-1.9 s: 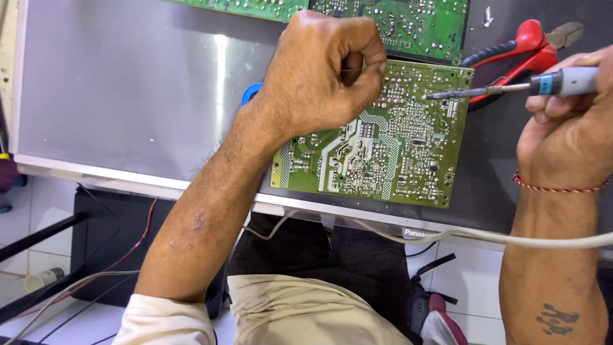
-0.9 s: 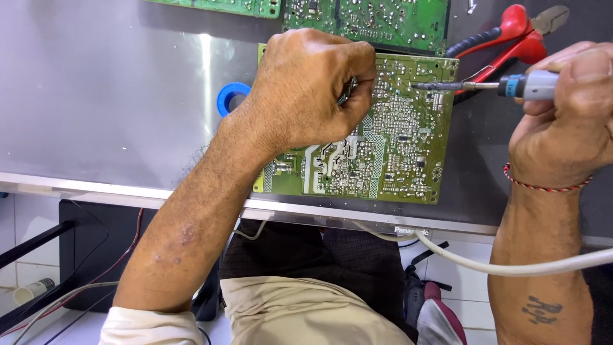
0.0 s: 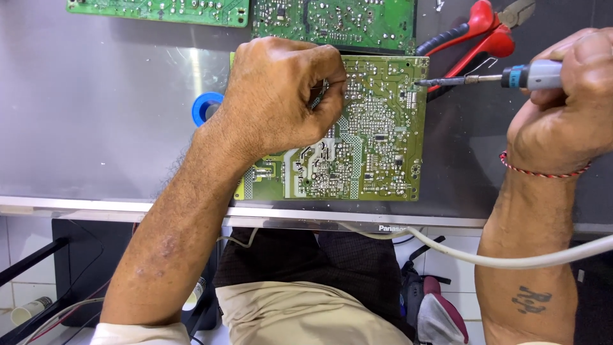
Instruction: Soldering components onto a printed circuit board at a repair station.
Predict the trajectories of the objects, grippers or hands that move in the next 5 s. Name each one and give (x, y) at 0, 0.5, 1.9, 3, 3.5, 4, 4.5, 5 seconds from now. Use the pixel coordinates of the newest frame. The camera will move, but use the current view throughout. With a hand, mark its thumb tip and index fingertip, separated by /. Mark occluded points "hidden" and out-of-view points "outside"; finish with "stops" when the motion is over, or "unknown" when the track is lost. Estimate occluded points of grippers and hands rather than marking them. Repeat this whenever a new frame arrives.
grey soldering iron: (519, 77) (506, 75) (509, 76) (506, 77) stops
thin solder wire: (334, 83) (335, 84) (402, 73) (401, 77) stops
left hand: (327, 89)/(334, 94) (325, 90)/(332, 95) (374, 64)/(380, 77) (365, 81)/(369, 93) (368, 80)/(366, 94) (368, 82)/(368, 93) stops
right hand: (571, 56)/(560, 85) (563, 45)/(554, 71) (571, 45)/(561, 65) (567, 45)/(556, 63) (565, 43)/(555, 63) (566, 49)/(556, 73) stops

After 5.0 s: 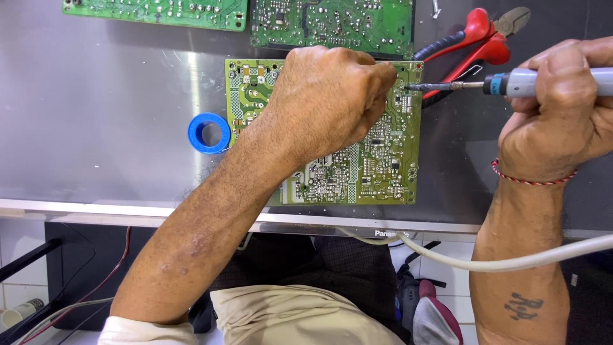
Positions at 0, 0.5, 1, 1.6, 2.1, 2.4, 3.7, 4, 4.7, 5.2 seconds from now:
left hand: (368, 89)/(369, 98) (369, 87)/(368, 98) (372, 85)/(368, 96) (374, 86)/(368, 93) (373, 86)/(370, 95) (371, 90)/(372, 100) (374, 84)/(371, 96) (374, 85)/(369, 96) (367, 83)/(371, 80) (373, 86)/(373, 87)
right hand: (560, 55)/(549, 83) (561, 56)/(552, 79) (562, 63)/(550, 86) (556, 63)/(544, 89) (560, 58)/(549, 85) (556, 60)/(549, 77) (560, 62)/(545, 91) (563, 64)/(547, 86) (570, 64)/(550, 94) (562, 57)/(549, 81)

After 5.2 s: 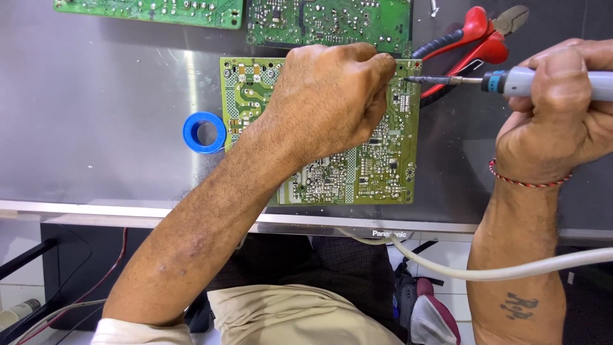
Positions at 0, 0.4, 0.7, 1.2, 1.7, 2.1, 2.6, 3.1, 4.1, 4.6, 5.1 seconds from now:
left hand: (370, 85)/(370, 86) (377, 77)/(372, 85) (375, 80)/(373, 86) (372, 82)/(373, 87) (373, 79)/(371, 90) (374, 79)/(371, 90) (374, 79)/(372, 86) (372, 73)/(371, 79) (372, 70)/(372, 72) (372, 70)/(372, 73) (370, 73)/(369, 77)

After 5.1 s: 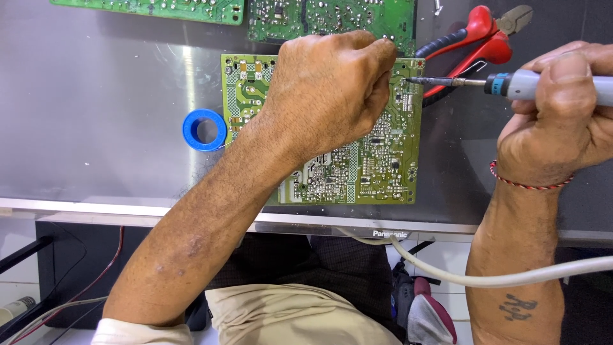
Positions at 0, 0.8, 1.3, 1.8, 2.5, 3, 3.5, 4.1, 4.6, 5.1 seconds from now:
left hand: (374, 72)/(373, 76) (372, 74)/(375, 78) (379, 67)/(370, 81) (383, 67)/(371, 83) (384, 65)/(367, 86) (374, 75)/(366, 89) (380, 63)/(384, 50) (383, 57)/(360, 74) stops
right hand: (565, 62)/(548, 82) (568, 63)/(548, 79) (568, 58)/(549, 71) (557, 54)/(542, 67) (562, 58)/(549, 70) (557, 57)/(546, 67) (559, 59)/(546, 71) (562, 58)/(548, 68) (559, 56)/(546, 68) (563, 64)/(547, 74)

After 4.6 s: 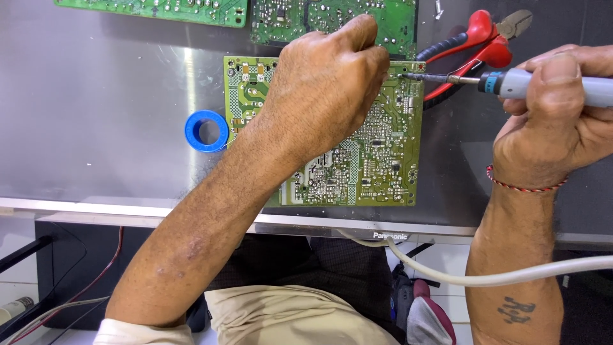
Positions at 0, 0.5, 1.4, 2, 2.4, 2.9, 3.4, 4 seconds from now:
grey soldering iron: (494, 82) (498, 84) (494, 82) (496, 83) (505, 82) (496, 84) (507, 82) (505, 85)
left hand: (387, 60)/(363, 78) (387, 61)/(364, 79) (373, 58)/(369, 66) (377, 59)/(369, 66) (375, 58)/(369, 66) (382, 57)/(372, 64) (379, 58)/(372, 63) (385, 67)/(374, 71)
right hand: (558, 61)/(545, 72) (562, 68)/(546, 78) (561, 62)/(543, 77) (559, 66)/(540, 77) (573, 63)/(540, 84) (560, 66)/(544, 78) (574, 68)/(548, 82) (576, 58)/(549, 79)

